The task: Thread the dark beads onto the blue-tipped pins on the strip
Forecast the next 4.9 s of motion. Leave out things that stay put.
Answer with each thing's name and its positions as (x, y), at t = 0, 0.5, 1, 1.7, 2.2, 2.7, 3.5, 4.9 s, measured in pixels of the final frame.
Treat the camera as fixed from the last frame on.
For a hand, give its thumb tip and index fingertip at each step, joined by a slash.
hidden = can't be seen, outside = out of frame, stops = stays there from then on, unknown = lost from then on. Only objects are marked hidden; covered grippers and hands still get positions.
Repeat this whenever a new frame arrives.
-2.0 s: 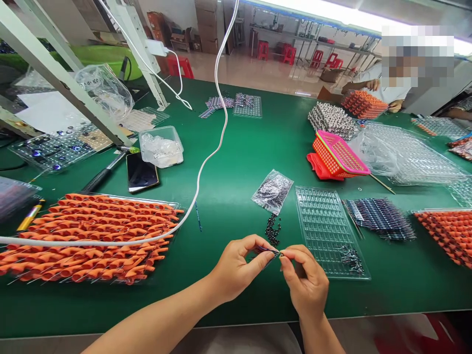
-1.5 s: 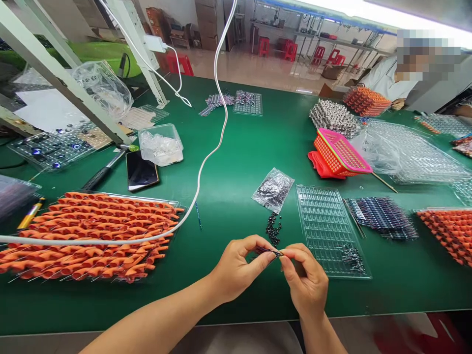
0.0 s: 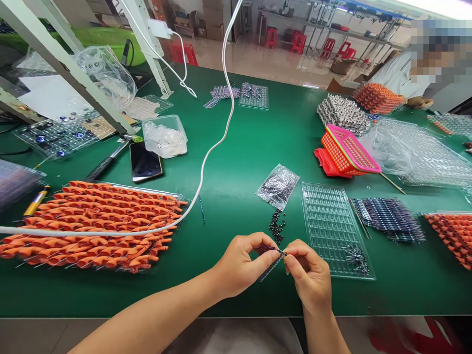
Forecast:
strip of blue-tipped pins: (269, 265) (267, 268) (267, 271) (264, 272) (263, 275) (265, 276) stops
dark bead for a pin: (283, 254) (283, 253) (284, 252) (283, 256) (282, 259) (284, 261) (283, 264) (281, 268)
left hand: (279, 253)/(280, 258) (279, 252)/(278, 257) (280, 253)/(279, 258) (278, 256)/(276, 261) (278, 257)/(276, 263) (280, 256)/(277, 265) (281, 259)/(280, 270) (280, 263)/(278, 274)
right hand: (286, 256)/(285, 257) (286, 256)/(284, 256) (286, 256)/(284, 255) (285, 258)/(284, 257) (284, 262)/(283, 260) (285, 262)/(285, 260) (285, 266)/(285, 262) (283, 269)/(284, 266)

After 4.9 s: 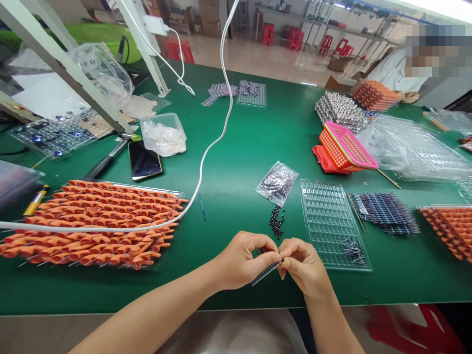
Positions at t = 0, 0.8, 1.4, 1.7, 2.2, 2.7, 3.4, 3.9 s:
strip of blue-tipped pins: (265, 271) (262, 267) (268, 259) (269, 259) (269, 269) (260, 248) (259, 250) (258, 257)
dark bead for a pin: (282, 261) (281, 246) (282, 241) (283, 245) (324, 248) (350, 242) hidden hidden
left hand: (281, 255)/(278, 266) (285, 244)/(275, 249) (287, 249)/(279, 247) (282, 248)/(276, 250) (290, 260)/(278, 262) (277, 231)/(270, 235) (276, 232)/(269, 234) (280, 240)/(270, 241)
right hand: (283, 262)/(284, 258) (287, 247)/(280, 242) (287, 243)/(283, 245) (286, 245)/(282, 247) (329, 256)/(323, 255) (351, 245)/(346, 236) (283, 240)/(280, 242) (285, 243)/(282, 245)

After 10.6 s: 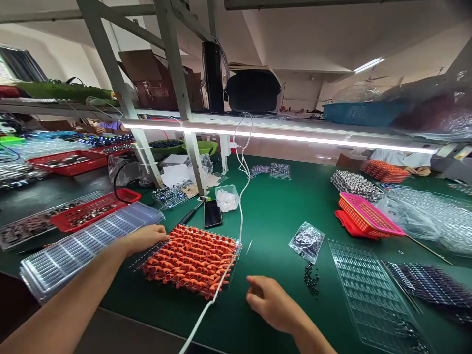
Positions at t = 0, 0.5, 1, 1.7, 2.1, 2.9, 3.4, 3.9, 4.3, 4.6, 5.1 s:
strip of blue-tipped pins: (188, 283) (248, 336) (302, 300) (289, 288) (301, 289) (307, 286) (302, 283) stops
dark bead for a pin: hidden hidden hidden (314, 264) (308, 273) (316, 273) stops
right hand: (250, 297)/(245, 293) (337, 324)/(326, 322) (328, 276)/(320, 274) (320, 265)/(317, 270) (314, 276)/(309, 275) (321, 279)/(318, 271) (321, 280)/(319, 275) (319, 279)/(317, 274) (319, 281)/(317, 272) (320, 281)/(318, 274) (320, 280)/(318, 277)

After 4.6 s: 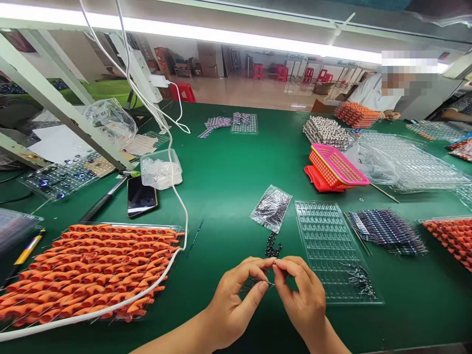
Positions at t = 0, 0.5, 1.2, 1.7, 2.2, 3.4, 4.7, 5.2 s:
strip of blue-tipped pins: (254, 283) (252, 288) (254, 295) (255, 293) (260, 292) (265, 292) (255, 313) (254, 313)
dark bead for a pin: (274, 263) (275, 264) (284, 278) (279, 276) (276, 273) (280, 281) (275, 284) (275, 283)
left hand: (264, 284)/(268, 288) (266, 286)/(268, 291) (266, 294)/(268, 300) (267, 293)/(268, 296) (267, 277)/(265, 283) (273, 280)/(271, 284) (274, 283)/(264, 286) (272, 285)/(264, 288)
right hand: (279, 269)/(276, 266) (280, 268)/(276, 268) (287, 284)/(285, 284) (284, 284)/(281, 280) (281, 282)/(277, 276) (283, 287)/(280, 286) (279, 283)/(275, 286) (278, 282)/(275, 287)

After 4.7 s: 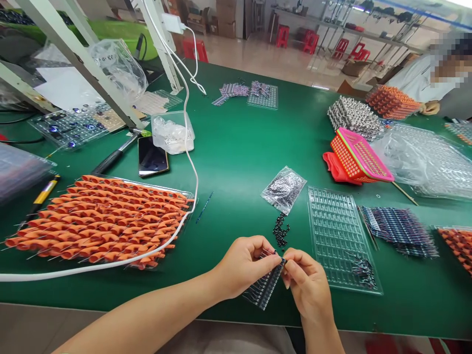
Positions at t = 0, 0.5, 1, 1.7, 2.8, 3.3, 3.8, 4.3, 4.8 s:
strip of blue-tipped pins: (264, 284) (263, 284) (263, 287) (263, 284) (260, 292) (258, 292) (259, 292) (266, 276) (276, 280)
dark bead for a pin: (284, 262) (283, 261) (284, 262) (283, 262) (282, 272) (282, 274) (281, 273) (283, 258) (287, 269)
left hand: (286, 261)/(274, 261) (283, 262)/(274, 263) (282, 262)/(273, 263) (281, 261)/(273, 264) (280, 270)/(274, 271) (279, 273)/(274, 274) (282, 273)/(275, 274) (284, 265)/(281, 258) (287, 270)/(280, 278)
right hand: (289, 261)/(283, 263) (287, 260)/(283, 264) (288, 262)/(283, 264) (286, 262)/(284, 264) (283, 274)/(282, 272) (282, 275)/(281, 274) (282, 274)/(280, 275) (286, 260)/(283, 260) (291, 271)/(287, 271)

